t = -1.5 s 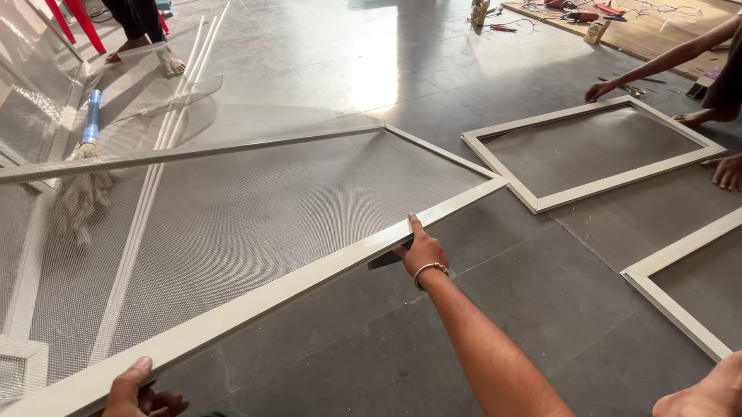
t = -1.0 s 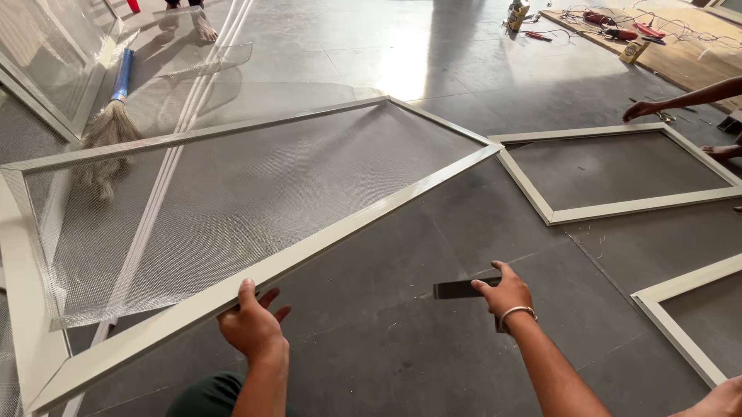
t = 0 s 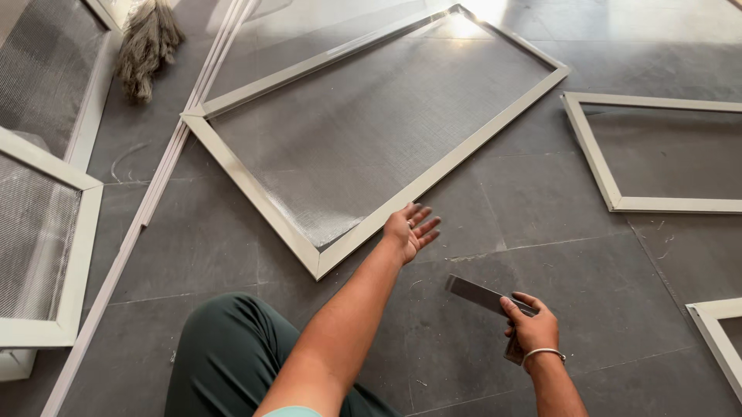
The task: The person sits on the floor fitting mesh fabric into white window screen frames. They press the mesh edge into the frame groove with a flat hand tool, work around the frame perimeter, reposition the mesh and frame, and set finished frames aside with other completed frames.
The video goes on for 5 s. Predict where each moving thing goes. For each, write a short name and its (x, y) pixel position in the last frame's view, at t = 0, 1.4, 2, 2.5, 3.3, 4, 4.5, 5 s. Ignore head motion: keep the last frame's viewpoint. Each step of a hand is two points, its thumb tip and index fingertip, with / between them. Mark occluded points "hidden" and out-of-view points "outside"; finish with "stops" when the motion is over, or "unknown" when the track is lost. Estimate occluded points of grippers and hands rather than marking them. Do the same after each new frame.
large white screen frame with mesh: (371, 127) (345, 138) (348, 159) (353, 162) (349, 165) (360, 156) (383, 139) (428, 150)
dark metal try square: (493, 301) (369, 198) (366, 250) (350, 274) (357, 254) (366, 243) (712, 386) outside
left hand: (409, 201)/(413, 198) (340, 261)/(341, 257) (350, 286)/(351, 281) (325, 263)/(324, 251) (325, 265)/(323, 258) (323, 281)/(325, 268) (357, 331)/(342, 275) (407, 274)/(407, 267)
right hand: (503, 300)/(513, 297) (357, 183)/(378, 176) (333, 234)/(345, 224) (316, 254)/(333, 246) (339, 236)/(357, 228) (352, 225)/(378, 220) (513, 173)/(519, 177) (394, 361)/(415, 315)

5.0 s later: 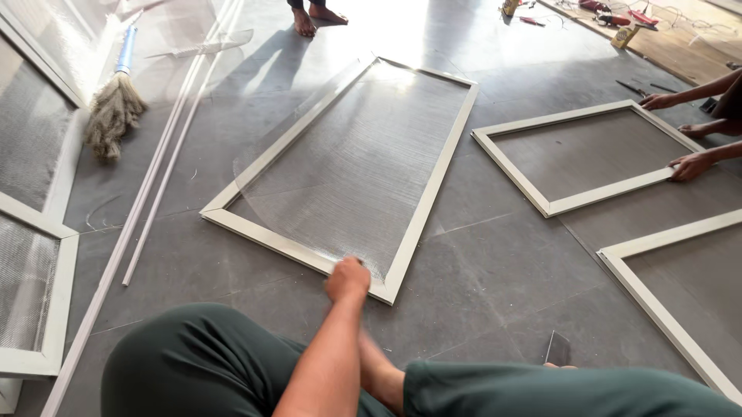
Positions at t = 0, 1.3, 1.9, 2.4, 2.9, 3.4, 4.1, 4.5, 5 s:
large white screen frame with mesh: (359, 162) (352, 198) (331, 226) (328, 241) (326, 246) (325, 253) (330, 249) (328, 250) (334, 246)
left hand: (358, 265)/(359, 261) (225, 228)/(201, 219) (233, 321)/(192, 318) (280, 270)/(275, 227) (423, 307)/(421, 300) (425, 303)/(424, 300) (407, 311)/(404, 306) (405, 307)/(396, 306) (394, 315)/(388, 307)
right hand: (352, 332)/(366, 293) (414, 295)/(429, 274) (446, 285)/(443, 267) (446, 307)/(436, 296) (440, 301)/(438, 297) (439, 303)/(438, 299) (425, 309)/(424, 301) (418, 305)/(420, 304) (405, 312)/(405, 307)

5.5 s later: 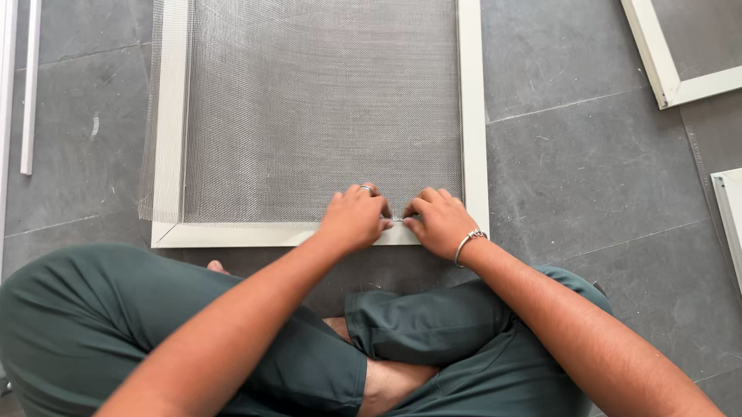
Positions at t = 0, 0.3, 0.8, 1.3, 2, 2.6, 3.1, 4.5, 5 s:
large white screen frame with mesh: (325, 118) (324, 115) (323, 111) (326, 110) (328, 107) (330, 114) (336, 117) stops
left hand: (389, 226)/(382, 214) (363, 219)/(362, 216) (344, 227)/(342, 213) (339, 210)/(331, 201) (295, 211)/(294, 205) (267, 230)/(269, 216) (269, 220)/(267, 208) (235, 222)/(235, 211) (203, 232)/(204, 222)
right hand: (406, 221)/(408, 214) (382, 223)/(384, 218) (368, 233)/(368, 219) (356, 214)/(362, 212) (323, 216)/(329, 212) (289, 230)/(295, 223) (293, 223)/(300, 217) (259, 224)/(269, 220) (222, 230)/(229, 225)

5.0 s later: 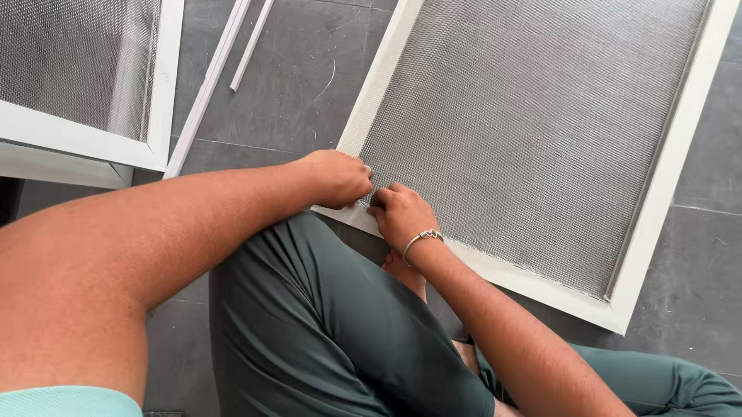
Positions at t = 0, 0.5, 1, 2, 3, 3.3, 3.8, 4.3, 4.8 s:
large white screen frame with mesh: (527, 145) (529, 145) (529, 136) (537, 157) (488, 176) (483, 176) (476, 173) stops
dark metal try square: hidden hidden hidden outside outside outside (581, 271) (553, 264) (552, 275)
left hand: (347, 204)/(348, 194) (329, 204)/(344, 186) (330, 182)/(329, 177) (550, 284)/(545, 276) (504, 321)/(522, 296) (496, 327)/(521, 299) (519, 246)/(536, 223) (520, 268)/(541, 236) (520, 277)/(536, 247)
right hand: (371, 210)/(375, 207) (357, 212)/(361, 201) (348, 192)/(358, 193) outside outside outside (592, 267)/(596, 251) (562, 256)/(566, 239) (561, 273)/(560, 257)

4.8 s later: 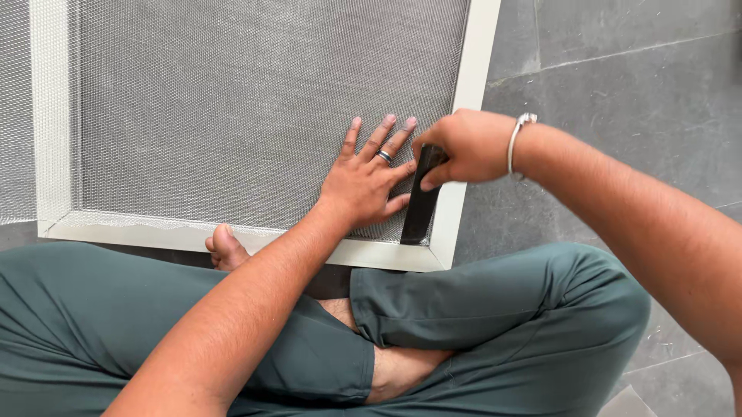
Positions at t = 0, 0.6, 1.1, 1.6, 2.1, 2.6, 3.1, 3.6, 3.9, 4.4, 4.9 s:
large white screen frame with mesh: (261, 125) (261, 125) (261, 125) (261, 125) (261, 125) (261, 125) (261, 125) (261, 125) (261, 125) (253, 126) (258, 105)
dark metal try square: (424, 195) (421, 218) (415, 231) (408, 188) (384, 217) (357, 181) (337, 184) (299, 218) (447, 183) (534, 158) (551, 171)
left hand: (407, 201)/(415, 161) (410, 200)/(428, 154) (403, 199)/(424, 155) (411, 201)/(421, 153) (404, 189)/(421, 142) (357, 182)/(378, 135) (359, 182)/(366, 128) (349, 188)/(383, 139) (377, 172)/(390, 129) (427, 230)/(417, 221) (426, 220)/(403, 200)
right hand: (430, 190)/(429, 170) (435, 220)/(421, 195) (423, 230)/(395, 204) (421, 184)/(424, 171) (395, 213)/(384, 185) (367, 169)/(355, 149) (350, 177)/(347, 150) (313, 215)/(310, 192) (472, 181)/(482, 177) (577, 179)/(570, 178) (599, 197)/(586, 191)

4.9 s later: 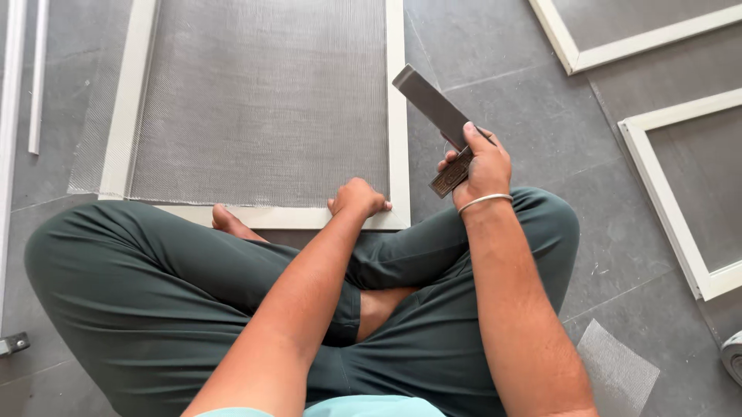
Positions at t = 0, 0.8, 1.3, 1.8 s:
dark metal try square: (443, 118) (457, 138) (469, 139) (341, 166)
left hand: (389, 205)/(370, 197) (383, 206)/(376, 195) (420, 226)/(416, 240) (357, 190)/(344, 169)
right hand: (473, 124)/(468, 127) (484, 145)/(481, 149) (499, 152)/(492, 154) (373, 187)/(348, 183)

